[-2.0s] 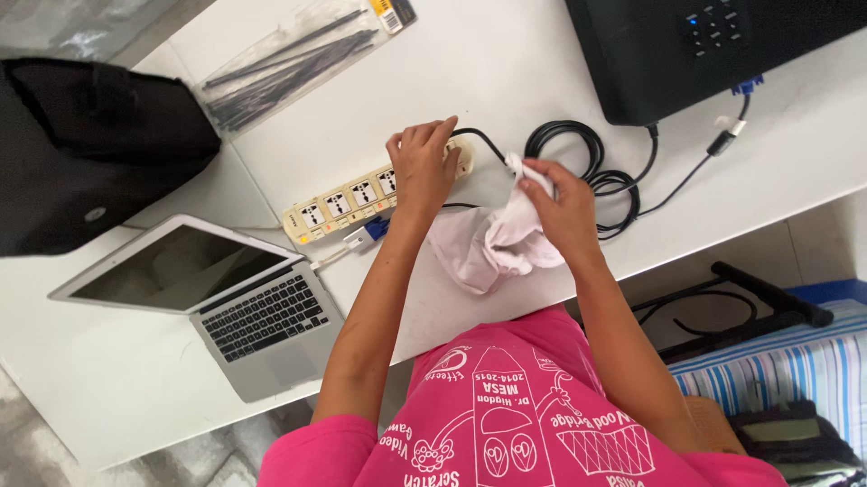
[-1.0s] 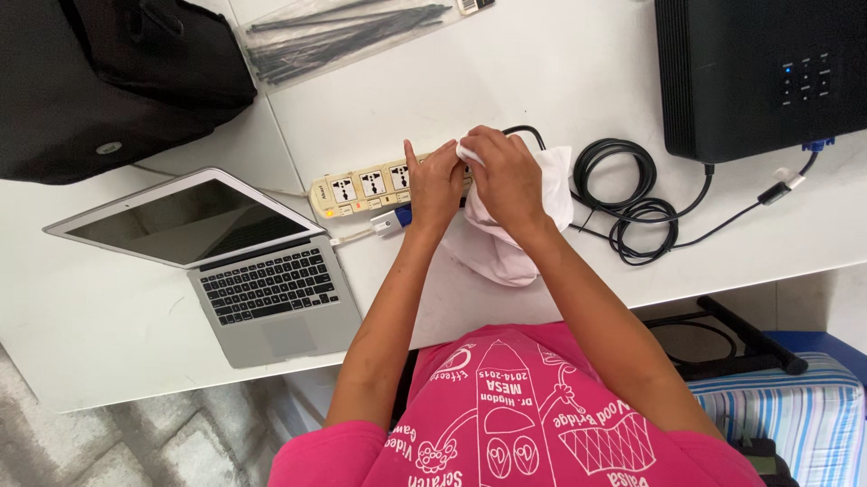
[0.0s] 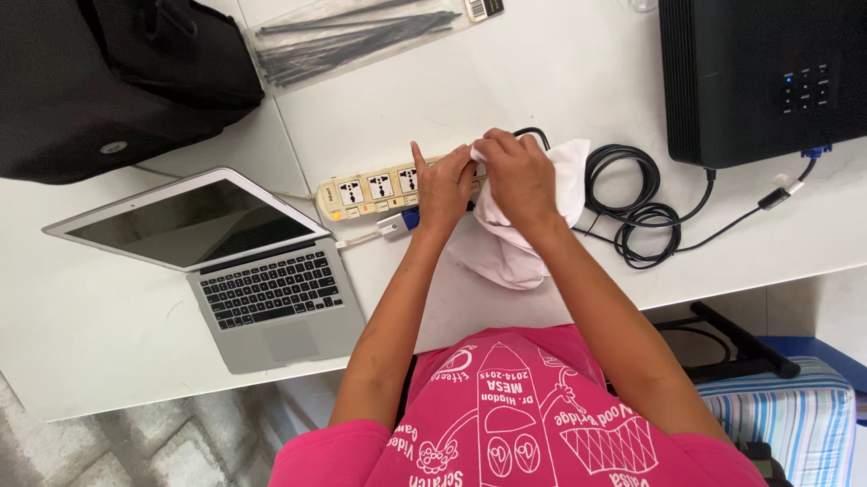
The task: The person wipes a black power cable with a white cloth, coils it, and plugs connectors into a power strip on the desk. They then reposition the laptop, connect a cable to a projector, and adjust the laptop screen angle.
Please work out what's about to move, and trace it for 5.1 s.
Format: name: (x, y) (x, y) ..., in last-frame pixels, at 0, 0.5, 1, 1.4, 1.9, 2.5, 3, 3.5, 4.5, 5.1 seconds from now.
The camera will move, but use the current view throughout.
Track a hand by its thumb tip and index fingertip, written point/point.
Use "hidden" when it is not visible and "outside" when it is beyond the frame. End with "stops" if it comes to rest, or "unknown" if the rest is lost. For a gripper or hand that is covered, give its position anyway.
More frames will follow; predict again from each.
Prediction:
white cloth: (512, 241) (516, 240) (519, 234) (516, 242) (530, 260) (559, 295) (545, 319) (540, 292) (528, 301) (526, 302)
coiled black power cable: (619, 179) (623, 178) (625, 178) (649, 188) stops
left hand: (472, 161)/(477, 150) (475, 160)/(480, 148) (478, 161)/(483, 149) (500, 217)/(474, 168) (529, 300)/(512, 245) (539, 341)/(546, 318) (542, 360)/(534, 335) (543, 289)/(519, 286) (517, 335)/(524, 300) (514, 338)/(517, 297)
right hand: (487, 159)/(477, 146) (494, 157)/(490, 140) (508, 153)/(503, 130) (522, 192)/(522, 167) (544, 278)/(541, 250) (626, 325)/(620, 308) (607, 309)/(606, 293) (594, 269)/(600, 250) (537, 307)/(555, 271) (534, 308)/(552, 271)

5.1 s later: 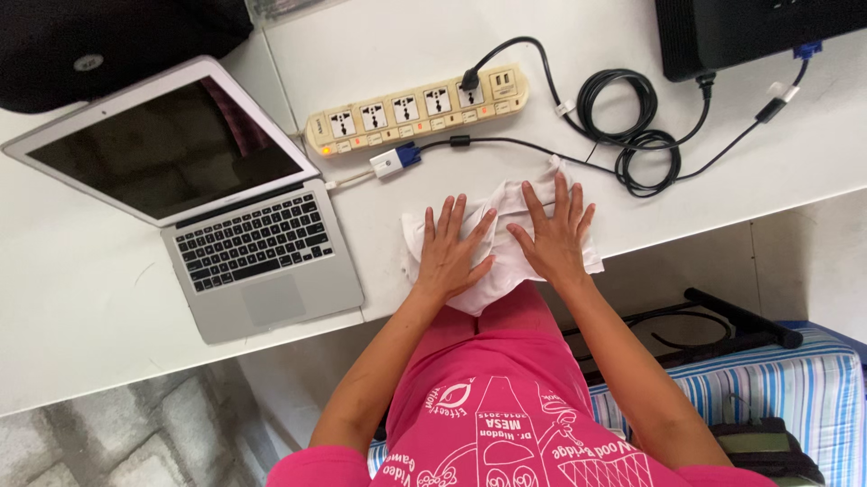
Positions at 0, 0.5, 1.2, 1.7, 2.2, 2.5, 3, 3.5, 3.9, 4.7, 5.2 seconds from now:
cream power strip: (416, 111) (416, 111) (422, 104) (429, 101) (431, 53) (437, 12) outside outside outside outside outside
left hand: (489, 258)/(490, 211) (414, 176)/(390, 127) (377, 161)/(365, 89) (372, 156)/(370, 89) (372, 112)/(369, 40) (374, 79)/(374, 2) (369, 44)/outside (361, 47)/outside (356, 47)/outside (356, 44)/outside (360, 50)/outside
right hand: (508, 227)/(523, 187) (512, 158)/(522, 116) (504, 119)/(505, 55) (509, 112)/(502, 50) (514, 66)/outside (526, 30)/outside outside outside outside outside outside

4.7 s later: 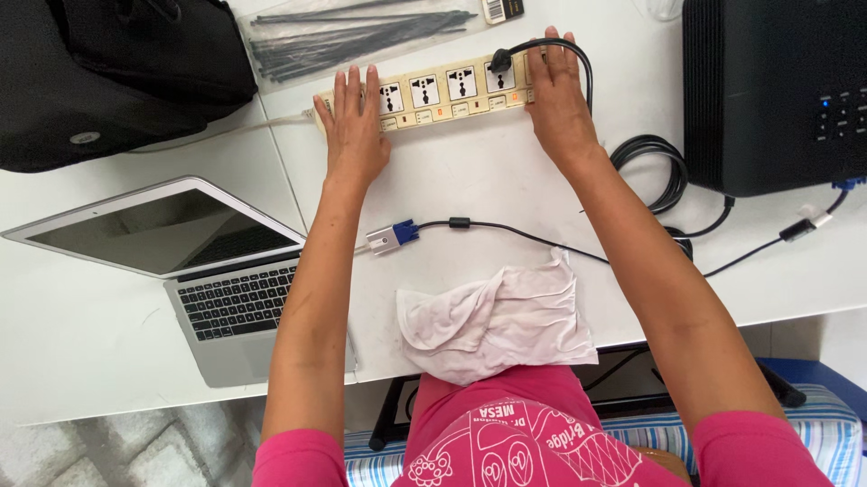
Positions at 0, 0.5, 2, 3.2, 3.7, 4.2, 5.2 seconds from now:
cream power strip: (440, 92) (446, 84) (447, 103) (497, 105) stops
coiled black power cable: (646, 173) (646, 173) (646, 173) (632, 150) (623, 163) (621, 170) (633, 170)
left hand: (376, 141)/(372, 69) (380, 146)/(370, 75) (378, 150)/(358, 88) (607, 180)/(613, 137) (610, 169)/(614, 126) (604, 168)/(606, 145) (605, 132)/(617, 137)
right hand: (528, 106)/(533, 44) (539, 103)/(552, 42) (585, 162)/(604, 136) (608, 179)/(624, 151) (602, 185)/(611, 162) (587, 196)/(608, 171) (617, 200)/(621, 173)

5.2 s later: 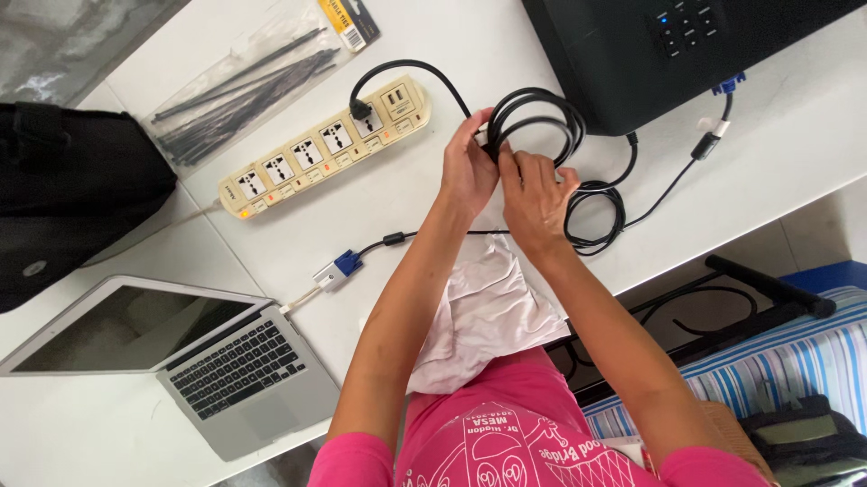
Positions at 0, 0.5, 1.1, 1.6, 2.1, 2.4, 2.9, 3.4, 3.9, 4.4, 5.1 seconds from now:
coiled black power cable: (535, 129) (524, 146) (529, 143) (532, 137) (536, 131) (541, 130) (539, 134) (546, 136) stops
left hand: (476, 114)/(494, 111) (457, 97)/(490, 115) (461, 99)/(482, 96) (470, 107)/(489, 106) (475, 116)/(474, 120) (476, 117)/(477, 120) (473, 118)/(477, 120) (472, 119)/(480, 111) (471, 126)/(477, 118) (432, 165)/(421, 142) (362, 175)/(325, 122)
right hand: (517, 171)/(507, 146) (525, 170)/(566, 142) (540, 146)/(559, 126) (539, 143)/(559, 116) (537, 143)/(563, 110) (554, 164)/(583, 164) (555, 173)/(571, 157) (559, 173)/(578, 157) (548, 176)/(580, 157) (560, 167)/(576, 155) (559, 169)/(576, 158)

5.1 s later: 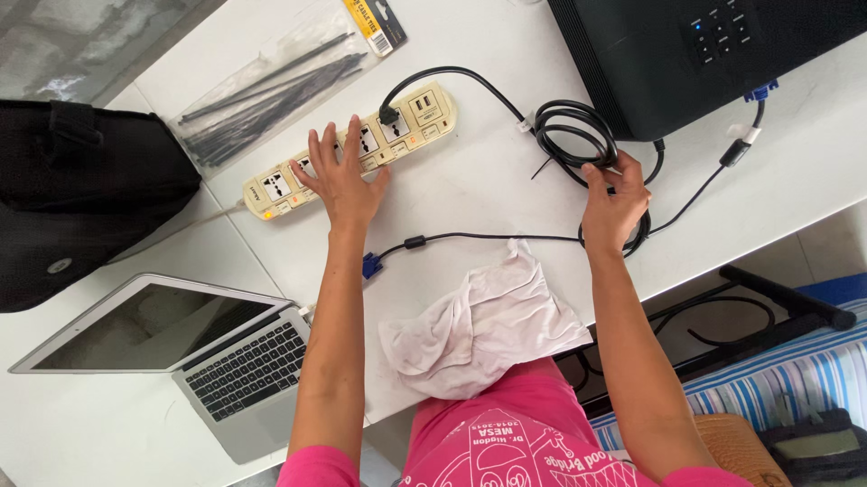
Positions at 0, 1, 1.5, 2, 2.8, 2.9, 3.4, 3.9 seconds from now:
cream power strip: (349, 153) (402, 141) (415, 136) (404, 112) (416, 98) stops
coiled black power cable: (574, 137) (583, 130) (584, 130) (580, 130) (585, 127) (584, 126) stops
left hand: (388, 173)/(355, 120) (439, 161)/(413, 110) (453, 152)/(426, 102) (443, 126)/(412, 77) (574, 168)/(571, 113) (575, 168)/(571, 112) (571, 175)/(565, 114) (572, 180)/(568, 117)

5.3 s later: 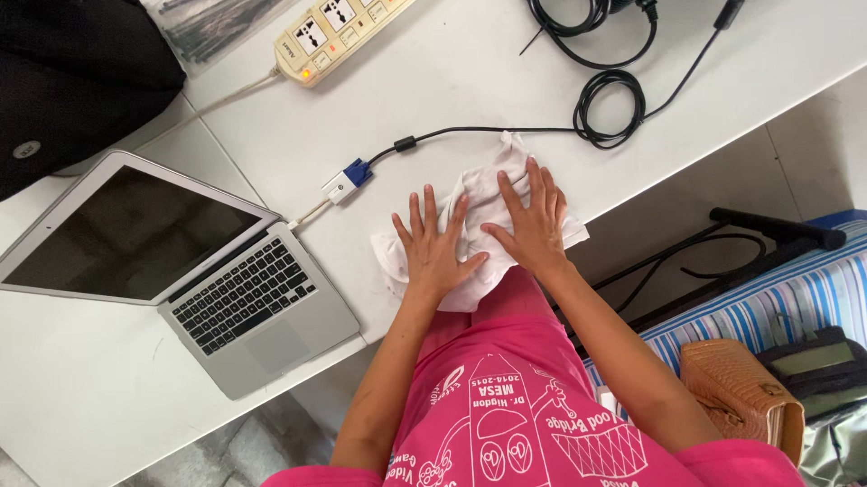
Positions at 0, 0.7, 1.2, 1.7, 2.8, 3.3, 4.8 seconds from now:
white cloth: (480, 227) (492, 238) (597, 209) (795, 123) (839, 24) outside outside
left hand: (484, 258)/(464, 196) (476, 241)/(469, 196) (559, 231)/(564, 184) (757, 174)/(771, 110) (800, 115)/(835, 40) (780, 116)/(783, 51) (448, 240)/(403, 222)
right hand: (482, 227)/(499, 174) (517, 212)/(510, 181) (618, 199)/(626, 165) (837, 100)/(853, 54) outside (834, 26)/outside (487, 192)/(482, 148)

